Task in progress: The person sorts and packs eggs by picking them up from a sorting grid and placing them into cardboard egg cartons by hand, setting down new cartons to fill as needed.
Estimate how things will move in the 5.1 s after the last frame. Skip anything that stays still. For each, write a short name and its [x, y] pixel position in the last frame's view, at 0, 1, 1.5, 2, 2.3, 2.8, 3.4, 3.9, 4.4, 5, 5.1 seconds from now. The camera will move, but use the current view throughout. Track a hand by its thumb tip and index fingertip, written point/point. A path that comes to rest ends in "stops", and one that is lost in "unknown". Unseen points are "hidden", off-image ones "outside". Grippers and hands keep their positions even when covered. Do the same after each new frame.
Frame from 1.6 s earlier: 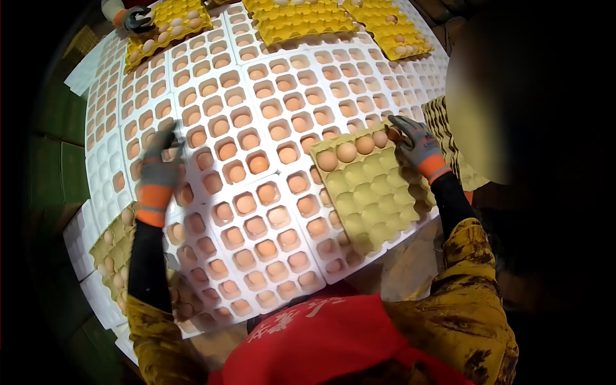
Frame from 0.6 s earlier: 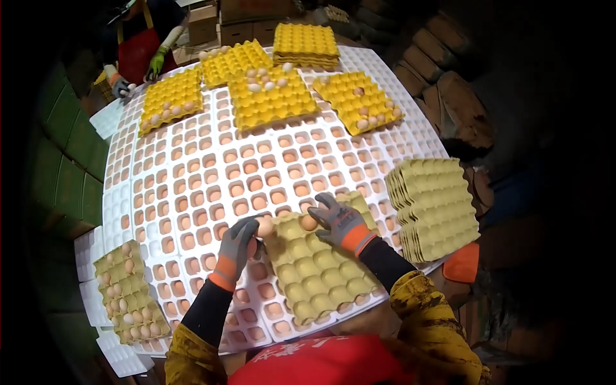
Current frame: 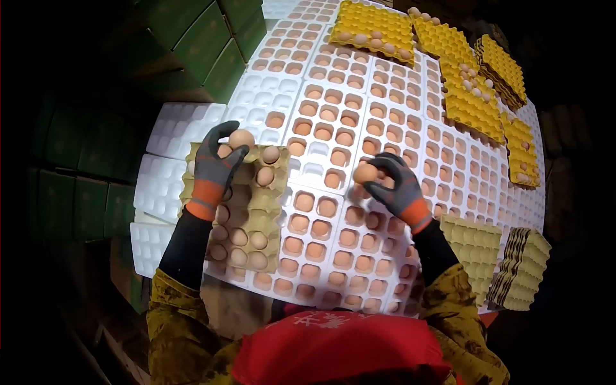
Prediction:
green cardboard egg tray: [469, 255] [469, 255] [469, 255] [457, 265] [471, 275] [537, 276] [529, 259] [527, 272] stops
green cardboard egg tray: [241, 207] [241, 207] [241, 207] [241, 207] [241, 207] [241, 207] [241, 207] [239, 191] [246, 198] [335, 223] [366, 244]
handful of brown eggs: [236, 142] [260, 115] [269, 113] hidden hidden hidden hidden hidden hidden hidden hidden
handful of brown eggs: [369, 174] [281, 101] hidden hidden hidden hidden hidden hidden hidden hidden hidden
left hand: [245, 149]/[238, 126] [258, 116]/[259, 102] [303, 200]/[308, 182] [430, 291]/[428, 280] [445, 289]/[437, 269] [491, 302]/[493, 275] [406, 303]/[398, 280] [177, 213]/[174, 206] [187, 205]/[184, 199] [256, 247]/[249, 220] [304, 267]/[296, 237]
right hand: [373, 184]/[377, 161] [276, 107]/[276, 89] [374, 204]/[380, 182] [487, 271]/[500, 264] [494, 284]/[499, 272] [526, 306]/[532, 310] [523, 269]/[529, 263] [299, 246]/[304, 223] [274, 212]/[291, 199] [381, 254]/[384, 241] [411, 267]/[417, 256]

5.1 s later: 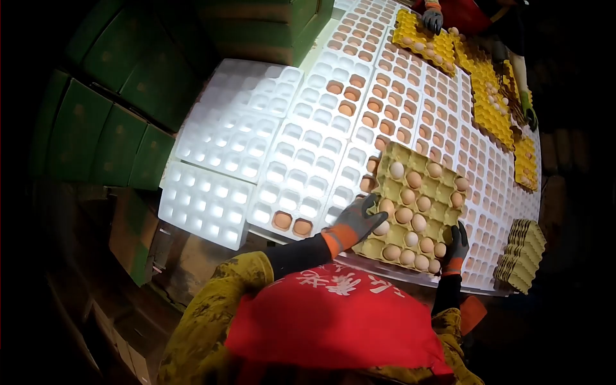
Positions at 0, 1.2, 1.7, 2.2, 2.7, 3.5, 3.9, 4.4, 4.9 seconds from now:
handful of eggs: [399, 255] [399, 255] [402, 255] [400, 248] [420, 258] [435, 243] [278, 201] [274, 195] hidden
handful of eggs: [431, 262] [431, 262] [465, 283] [471, 279] [471, 274] [475, 244] [343, 219] [333, 211] [353, 203]
left hand: [385, 216]/[373, 193] [278, 209]/[280, 188] [392, 266]/[404, 252] [409, 248]/[407, 240] [421, 256]/[425, 248] [432, 248]/[432, 236] [285, 207]/[282, 190] [271, 198]/[277, 179] [294, 172]/[302, 158]
right hand: [452, 230]/[454, 222] [428, 267]/[435, 253] [421, 273]/[429, 259] [431, 270]/[435, 259] [436, 273]/[442, 261] [463, 248]/[462, 238] [336, 231]/[343, 209] [339, 215]/[343, 201] [395, 228]/[403, 210]

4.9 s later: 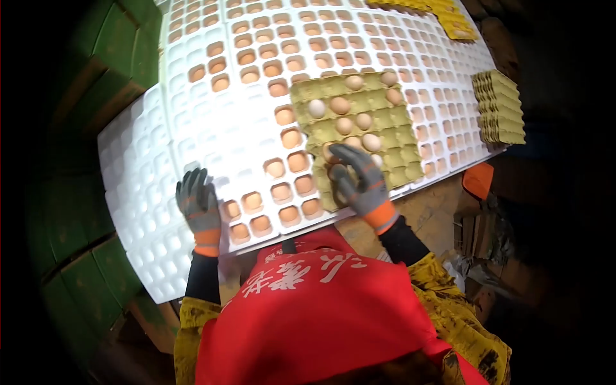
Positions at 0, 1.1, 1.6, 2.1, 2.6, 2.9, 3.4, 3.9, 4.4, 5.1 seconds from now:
handful of brown eggs: [353, 128] [359, 118] [342, 109] [293, 138] [204, 163] [181, 172] [204, 167] stops
handful of brown eggs: [391, 88] [389, 79] [355, 81] [358, 94] [246, 166] [259, 148] hidden hidden hidden hidden
pair of eggs: [340, 105] [340, 105] [340, 105] [340, 105] [340, 105] [340, 105] [338, 106] [399, 133] [398, 144] [261, 122]
brown egg: [330, 151] [330, 151] [330, 151] [330, 151] [330, 151] [330, 151] [330, 151] [336, 152] [338, 146] [213, 185]
left hand: [210, 187]/[207, 170] [369, 131]/[372, 114] [351, 116]/[345, 100] [304, 150]/[290, 132] [215, 174]/[210, 154] [190, 167]/[182, 147] [288, 154]/[288, 130] [333, 153]/[337, 136] [333, 146]/[331, 131] [207, 188]/[207, 177]
right hand: [340, 172]/[336, 148] [394, 86]/[393, 67] [364, 87]/[361, 71] [358, 100]/[353, 89] [234, 173]/[227, 158] [252, 142]/[244, 124] [346, 116]/[338, 95] [392, 133]/[391, 127] [409, 142]/[397, 132] [259, 120]/[254, 108]

